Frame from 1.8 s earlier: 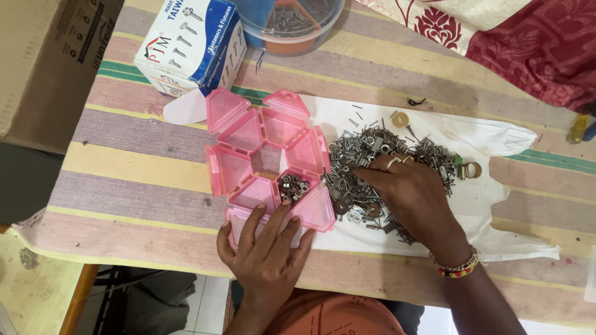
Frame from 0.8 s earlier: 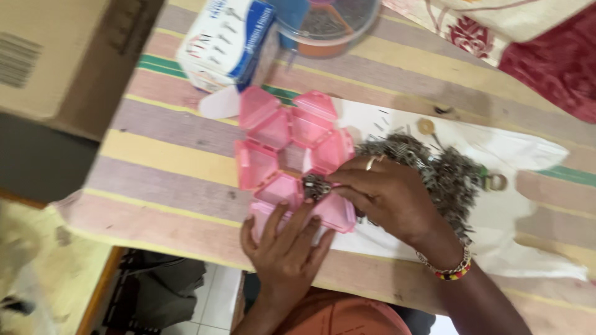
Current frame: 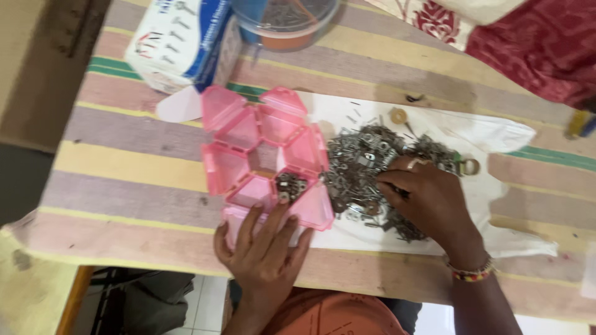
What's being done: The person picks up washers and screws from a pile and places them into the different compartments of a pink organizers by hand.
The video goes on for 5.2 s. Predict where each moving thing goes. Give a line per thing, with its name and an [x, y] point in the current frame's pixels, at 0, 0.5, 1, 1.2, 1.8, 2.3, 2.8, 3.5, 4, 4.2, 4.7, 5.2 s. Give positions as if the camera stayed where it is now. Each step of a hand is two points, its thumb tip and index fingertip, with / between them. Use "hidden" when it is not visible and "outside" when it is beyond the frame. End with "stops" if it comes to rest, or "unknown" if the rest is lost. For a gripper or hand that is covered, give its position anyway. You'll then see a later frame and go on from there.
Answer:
shiny silver washer: hidden hidden hidden hidden [357, 187] [283, 189] stops
right hand: [381, 187]/[380, 181] [313, 193]/[307, 183] [348, 190]/[335, 174] [345, 189]/[339, 177] [358, 191]/[355, 185] [345, 176]/[338, 163] [353, 168]/[345, 158] [353, 176]/[349, 166] [322, 181]/[316, 168] [383, 161]/[382, 147] [390, 188]/[389, 174] [384, 187]/[380, 179]

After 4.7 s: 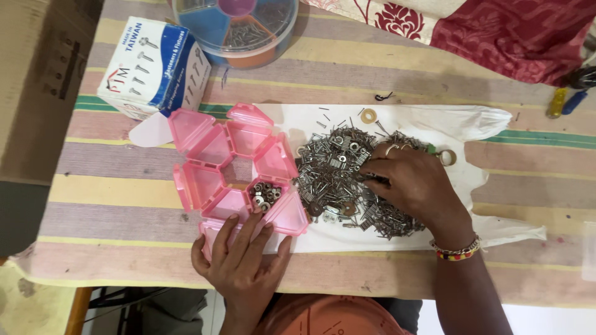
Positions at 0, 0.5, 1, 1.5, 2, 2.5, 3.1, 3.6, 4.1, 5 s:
dull grey flat washer: hidden [360, 196] [359, 196] [358, 196] [357, 196] hidden hidden hidden [259, 188] [259, 188]
left hand: [284, 237]/[269, 229] [283, 235]/[268, 227] [291, 234]/[270, 225] [287, 234]/[268, 227] [274, 236]/[267, 226] [278, 237]/[270, 227] [276, 238]/[268, 228] [271, 233]/[267, 226] [276, 235]/[270, 227] [277, 237]/[271, 225]
right hand: [367, 187]/[365, 174] [362, 186]/[358, 179] [306, 197]/[299, 188] [352, 177]/[346, 165] [360, 205]/[359, 194] [313, 198]/[306, 188] [377, 187]/[372, 181] [373, 201]/[372, 197] [283, 197]/[273, 188] [367, 198]/[368, 194]

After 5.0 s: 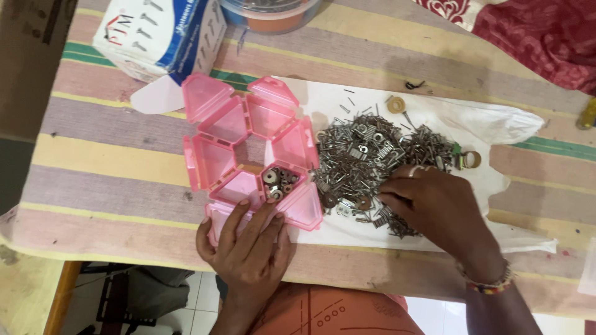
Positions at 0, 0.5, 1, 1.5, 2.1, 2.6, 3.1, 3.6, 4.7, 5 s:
large rusty brown washer: [364, 202] [363, 203] [362, 204] [358, 206] [329, 196] [286, 178] stops
right hand: [382, 198]/[383, 194] [305, 195]/[297, 177] [361, 211]/[365, 200] [355, 208]/[359, 203] [339, 199]/[332, 184] [329, 178]/[323, 164] [348, 215]/[345, 204] [353, 210]/[353, 200] [308, 194]/[297, 182] [340, 180]/[330, 169]

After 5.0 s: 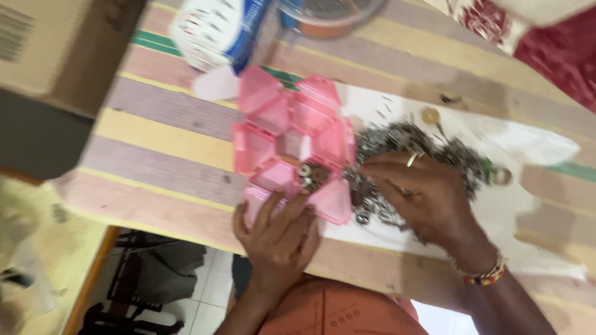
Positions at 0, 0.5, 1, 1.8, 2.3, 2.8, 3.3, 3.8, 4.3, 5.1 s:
right hand: [372, 181]/[363, 170] [392, 205]/[390, 197] [356, 193]/[355, 183] [402, 210]/[400, 202] [393, 210]/[394, 203] [390, 211]/[382, 202] [388, 199]/[383, 193] [327, 186]/[312, 175] [424, 205]/[422, 199] [414, 210]/[414, 205]

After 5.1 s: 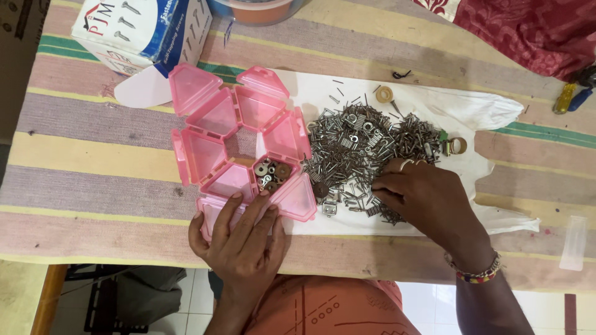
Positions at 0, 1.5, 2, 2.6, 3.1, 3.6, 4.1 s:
right hand: [378, 195]/[378, 189] [390, 178]/[396, 173] [360, 182]/[362, 175] [349, 193]/[346, 177] [308, 191]/[300, 176] [365, 182]/[362, 167] [348, 190]/[347, 178]

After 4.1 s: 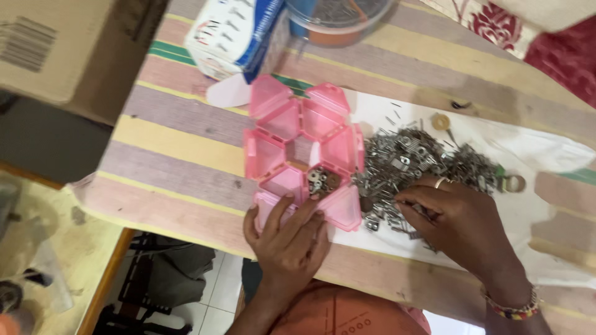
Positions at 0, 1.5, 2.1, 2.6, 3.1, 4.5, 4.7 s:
right hand: [394, 209]/[394, 198] [402, 209]/[406, 205] [355, 186]/[352, 171] [434, 192]/[428, 182] [410, 196]/[409, 191] [415, 175]/[415, 171] [420, 177]/[418, 166]

